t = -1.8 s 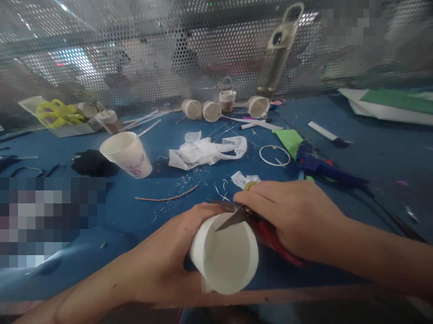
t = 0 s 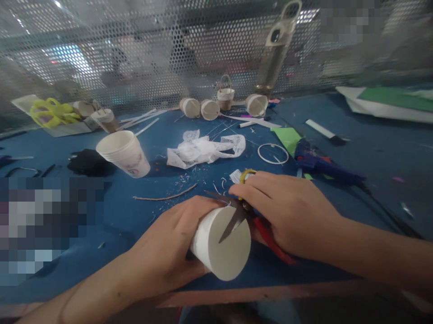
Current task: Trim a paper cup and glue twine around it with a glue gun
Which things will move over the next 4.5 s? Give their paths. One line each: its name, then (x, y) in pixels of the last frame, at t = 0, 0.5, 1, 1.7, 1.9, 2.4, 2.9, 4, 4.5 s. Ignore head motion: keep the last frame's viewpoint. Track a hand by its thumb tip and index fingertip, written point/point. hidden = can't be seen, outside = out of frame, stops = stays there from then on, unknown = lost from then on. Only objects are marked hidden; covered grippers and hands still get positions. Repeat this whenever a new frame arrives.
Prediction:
white printed paper cup with trimmed rim: (221, 243) (225, 253) (227, 258) (229, 260) (229, 261) (229, 261) (230, 266) (227, 253) (229, 245)
scissors with red and yellow handles: (246, 212) (248, 215) (247, 219) (247, 219) (247, 219) (246, 217) (246, 220) (264, 206) (265, 206)
left hand: (214, 254)/(226, 217) (219, 264)/(233, 220) (228, 284)/(237, 226) (236, 295)/(240, 222) (238, 292)/(243, 224) (235, 289)/(243, 220) (235, 289)/(247, 248) (231, 296)/(232, 225) (204, 263)/(214, 218)
right hand: (251, 205)/(233, 196) (251, 209)/(229, 199) (252, 207)/(232, 206) (255, 204)/(236, 206) (254, 203)/(237, 207) (251, 201)/(238, 204) (249, 203)/(236, 207) (234, 212)/(238, 215) (241, 207)/(247, 222)

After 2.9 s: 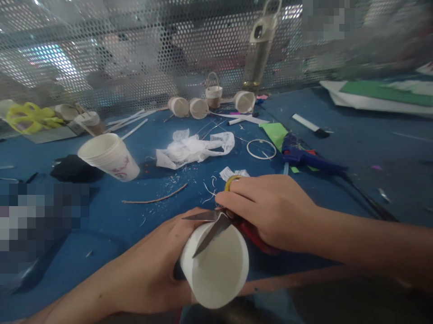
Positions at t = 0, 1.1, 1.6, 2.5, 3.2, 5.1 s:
white printed paper cup with trimmed rim: (214, 264) (212, 252) (214, 243) (217, 239) stops
scissors with red and yellow handles: (231, 217) (247, 202) (247, 202) (249, 198) stops
smartphone: (30, 216) (30, 216) (30, 216) (42, 228) (28, 238) (23, 237)
left hand: (220, 286)/(230, 245) (217, 294)/(218, 223) (188, 264)/(199, 217) (37, 206)/(51, 193) (15, 209)/(31, 202) (8, 223)/(30, 205)
right hand: (233, 200)/(223, 204) (218, 210)/(222, 212) (225, 205)/(231, 219) (223, 197)/(236, 213) (224, 199)/(239, 216) (225, 202)/(239, 216)

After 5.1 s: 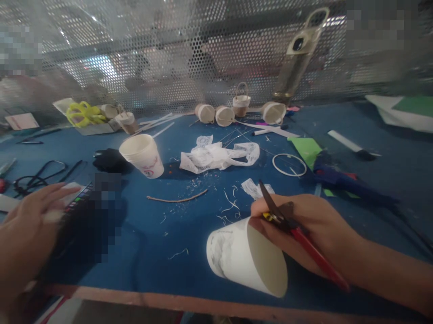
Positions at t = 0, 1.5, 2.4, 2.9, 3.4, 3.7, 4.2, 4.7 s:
white printed paper cup with trimmed rim: (246, 256) (247, 256) (247, 257) (247, 257) (247, 257) (245, 256) (248, 260) (225, 235)
scissors with red and yellow handles: (284, 221) (284, 221) (284, 223) (284, 223) (284, 223) (282, 223) (285, 228) (293, 213)
smartphone: (71, 214) (78, 214) (78, 215) (81, 211) (89, 203) (83, 206) stops
left hand: (62, 201)/(77, 188) (77, 192)/(81, 182) (77, 189)/(84, 181) (82, 190)/(88, 183) (84, 194)/(93, 183) (166, 245)/(177, 216) (221, 283)/(224, 232) (197, 250)/(205, 226)
right hand: (254, 218)/(268, 235) (254, 218)/(266, 234) (255, 221)/(265, 235) (253, 221)/(264, 235) (255, 221)/(264, 233) (254, 223)/(265, 238) (254, 219)/(268, 239) (258, 210)/(259, 215)

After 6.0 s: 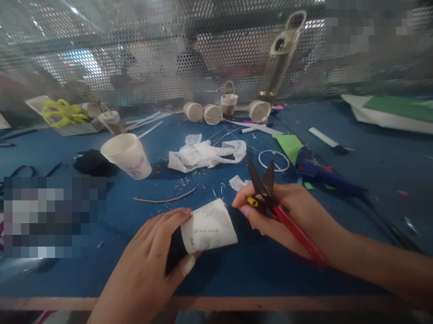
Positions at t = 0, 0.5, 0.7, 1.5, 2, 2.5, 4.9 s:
white printed paper cup with trimmed rim: (208, 227) (208, 227) (208, 227) (212, 216) (210, 218) (213, 217) (207, 226)
scissors with red and yellow handles: (270, 202) (271, 202) (272, 202) (277, 200) (281, 201) (283, 204) (272, 211)
left hand: (191, 246)/(189, 217) (191, 247)/(188, 217) (194, 247)/(190, 217) (196, 239)/(191, 211) (207, 243)/(198, 208) (202, 241)/(206, 214) (91, 268)/(95, 252)
right hand: (244, 207)/(237, 209) (246, 207)/(239, 211) (242, 208)/(238, 211) (236, 214)/(240, 206) (239, 209)/(242, 203) (237, 215)/(243, 212) (231, 228)/(238, 225)

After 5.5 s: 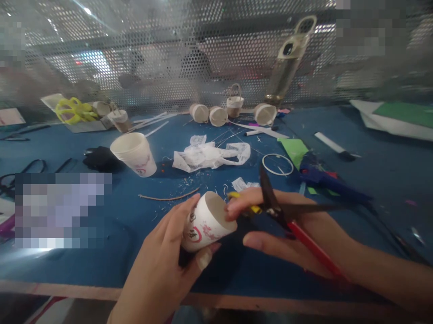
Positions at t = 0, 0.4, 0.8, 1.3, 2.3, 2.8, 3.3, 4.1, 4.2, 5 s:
white printed paper cup with trimmed rim: (208, 221) (202, 225) (204, 230) (205, 228) (205, 226) (205, 225) (208, 227) (207, 228) (207, 228) (209, 234)
scissors with red and yellow handles: (282, 215) (249, 186) (224, 176) (231, 177) (227, 176) stops
blue hot glue gun: (329, 178) (329, 178) (329, 178) (329, 178) (329, 178) (329, 178) (326, 170) (323, 160) (322, 156) (286, 171)
light green paper scrap: (294, 150) (294, 150) (294, 150) (294, 150) (294, 150) (294, 150) (294, 150) (286, 148) (287, 152) (244, 158)
thin white ring: (277, 165) (277, 165) (277, 165) (277, 165) (277, 165) (277, 165) (277, 165) (277, 155) (275, 154) (239, 160)
left hand: (206, 237)/(200, 198) (203, 241)/(193, 203) (204, 246)/(198, 209) (203, 243)/(197, 205) (194, 241)/(196, 206) (196, 240)/(193, 204) (200, 243)/(197, 205) (202, 246)/(197, 206) (202, 245)/(196, 206) (207, 253)/(201, 217)
right hand: (239, 236)/(233, 214) (235, 190)/(239, 175) (229, 172)/(223, 172) (246, 181)/(249, 185) (255, 185)/(262, 188) (266, 187)/(275, 191) unknown

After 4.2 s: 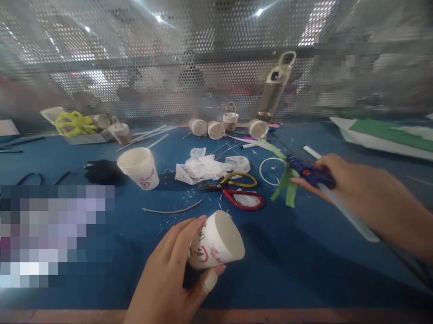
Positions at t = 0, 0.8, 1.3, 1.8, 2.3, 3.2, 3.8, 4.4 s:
white printed paper cup with trimmed rim: (216, 241) (218, 247) (269, 273) (227, 237) (214, 228) (205, 233) (208, 231) (213, 234)
blue hot glue gun: (312, 173) (285, 188) (274, 184) (325, 160) (299, 175) (246, 206) (300, 171) (316, 173)
light green paper scrap: (283, 168) (246, 174) (233, 191) (255, 179) (242, 188) (222, 203) (265, 189) (274, 189)
thin white ring: (273, 171) (244, 178) hidden hidden hidden (235, 193) (276, 170) (287, 171)
left hand: (211, 259)/(205, 220) (216, 267)/(210, 230) (263, 311)/(247, 234) (227, 258)/(217, 218) (217, 239)/(210, 200) (210, 240)/(200, 208) (212, 242)/(198, 208) (216, 247)/(206, 212)
right hand: (299, 182)/(320, 179) (279, 193)/(287, 185) (252, 196)/(275, 187) (290, 171)/(309, 171) unknown

